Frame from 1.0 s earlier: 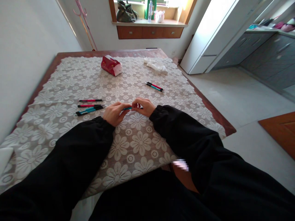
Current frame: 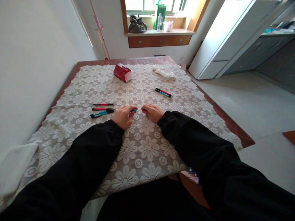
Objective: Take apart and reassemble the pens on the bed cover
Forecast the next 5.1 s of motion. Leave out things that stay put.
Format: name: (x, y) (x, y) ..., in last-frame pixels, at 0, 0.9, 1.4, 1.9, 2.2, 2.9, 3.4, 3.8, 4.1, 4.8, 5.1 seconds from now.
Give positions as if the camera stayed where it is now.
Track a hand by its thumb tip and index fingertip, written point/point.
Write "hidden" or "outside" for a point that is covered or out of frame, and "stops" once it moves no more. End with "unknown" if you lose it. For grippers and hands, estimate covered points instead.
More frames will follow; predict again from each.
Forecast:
teal pen with black grip: (134, 111) (138, 112) (138, 112) (140, 113) (139, 113) (139, 112) (139, 111) (138, 106) (138, 111) (136, 107) (160, 92)
left hand: (133, 112)/(137, 109) (137, 115)/(138, 111) (136, 114)/(137, 111) (137, 115)/(138, 113) (136, 114)/(138, 112) (136, 114)/(138, 112) (135, 113)/(137, 112) (133, 111)/(137, 106) (137, 115)/(137, 112) (132, 109)/(133, 107) (117, 111)/(120, 108)
right hand: (143, 111)/(142, 113) (146, 115)/(136, 110) (142, 113)/(141, 113) (142, 113)/(142, 113) (141, 113)/(142, 112) (141, 113)/(144, 113) (142, 110)/(145, 113) (142, 106)/(141, 105) (140, 113)/(137, 110) (144, 109)/(141, 104) (165, 96)/(162, 95)

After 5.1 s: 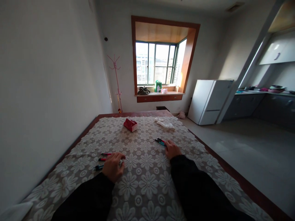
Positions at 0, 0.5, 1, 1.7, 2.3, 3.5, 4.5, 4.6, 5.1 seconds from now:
teal pen with black grip: (100, 167) (102, 164) (105, 162) (140, 156) (141, 166) (140, 166) (143, 160) (145, 158) (145, 159)
left hand: (122, 162)/(124, 159) (112, 165)/(114, 162) (111, 163)/(117, 164) (133, 156)/(132, 149) (135, 167)/(136, 167) (136, 166)/(135, 171) (133, 161)/(133, 168) (132, 161)/(134, 164) (134, 164)/(135, 166)
right hand: (167, 147)/(164, 145) (166, 146)/(165, 144) (156, 153)/(156, 155) (145, 164)/(144, 156) (147, 164)/(147, 166) (147, 167)/(146, 168) (149, 161)/(147, 162) (151, 159)/(149, 159) (148, 163)/(144, 157)

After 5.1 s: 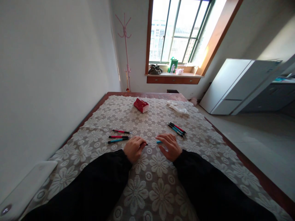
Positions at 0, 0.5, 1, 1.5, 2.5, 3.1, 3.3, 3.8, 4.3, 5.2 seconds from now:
left hand: (145, 144)/(146, 146) (147, 148)/(148, 148) (141, 142)/(144, 142) (142, 143)/(144, 142) (140, 149)/(147, 146) (139, 144)/(145, 144) (139, 145)/(145, 144) (143, 149)/(145, 148) (142, 148)/(144, 147) (142, 143)/(147, 142)
right hand: (160, 145)/(156, 139) (157, 148)/(157, 149) (160, 143)/(160, 145) (160, 145)/(160, 147) (164, 142)/(161, 142) (162, 145)/(156, 145) (165, 142)/(161, 142) (160, 146)/(159, 147) (163, 147)/(160, 147) (158, 147)/(158, 147)

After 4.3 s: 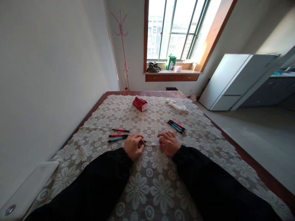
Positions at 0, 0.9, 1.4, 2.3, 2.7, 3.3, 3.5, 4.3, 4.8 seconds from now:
left hand: (142, 145)/(144, 145) (142, 141)/(147, 139) (140, 141)/(144, 140) (143, 146)/(152, 144) (141, 145)/(147, 142) (143, 144)/(146, 143) (144, 145)/(147, 144) (139, 149)/(155, 144) (137, 147)/(153, 142)
right hand: (163, 144)/(160, 144) (158, 144)/(158, 145) (161, 142)/(160, 143) (154, 150)/(155, 143) (156, 145)/(157, 146) (158, 141)/(158, 142) (158, 141)/(158, 142) (157, 143)/(157, 144) (159, 141)/(158, 141)

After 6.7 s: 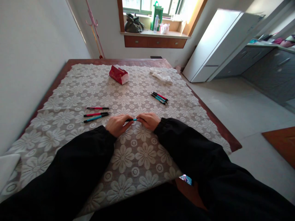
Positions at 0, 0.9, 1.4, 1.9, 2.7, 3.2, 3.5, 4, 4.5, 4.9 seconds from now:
teal pen with black grip: (135, 120) (136, 119) (135, 120) (137, 117) (137, 117) (139, 116) (147, 106) (157, 98) (158, 100) (158, 100)
red pen with black grip: (95, 114) (95, 114) (95, 114) (95, 114) (95, 114) hidden hidden hidden (104, 112) (112, 108)
left hand: (133, 122)/(132, 121) (132, 121)/(131, 120) (133, 122)/(132, 120) (129, 119)/(129, 117) (128, 118)/(127, 121) (108, 113)/(110, 107) (105, 115)/(105, 113) (106, 115)/(106, 114) (106, 116)/(108, 113) (120, 109)/(114, 106)
right hand: (137, 120)/(136, 120) (137, 120)/(138, 120) (137, 119)/(139, 120) (139, 116)/(141, 118) (138, 119)/(141, 118) (142, 116)/(140, 113) (150, 107)/(150, 107) (159, 101)/(160, 101) (148, 109)/(148, 109) (145, 116)/(144, 108)

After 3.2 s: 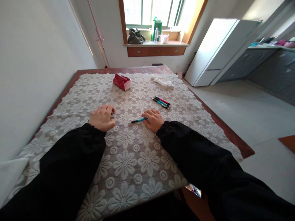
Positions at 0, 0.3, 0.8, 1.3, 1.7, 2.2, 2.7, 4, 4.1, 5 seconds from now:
teal pen with black grip: (141, 120) (148, 110) (158, 102) stops
red pen with black grip: hidden hidden hidden (106, 117) (113, 113) (139, 121) (138, 123) (139, 123) (138, 125) (142, 126)
left hand: (111, 118)/(113, 112) (108, 120)/(108, 118) (109, 120)/(109, 118) (109, 120)/(110, 118) (122, 113)/(117, 110) (132, 123)/(131, 122) (131, 122)/(129, 130) (135, 125)/(134, 124) (134, 125)/(133, 128) (137, 130)/(137, 127)
right hand: (144, 120)/(141, 117) (152, 111)/(152, 111) (161, 105)/(161, 105) (149, 113)/(150, 114) (147, 120)/(146, 113) (143, 122)/(143, 122) (141, 123)/(143, 123) (142, 124)/(142, 123) (141, 125)/(141, 124) (140, 127)/(141, 125)

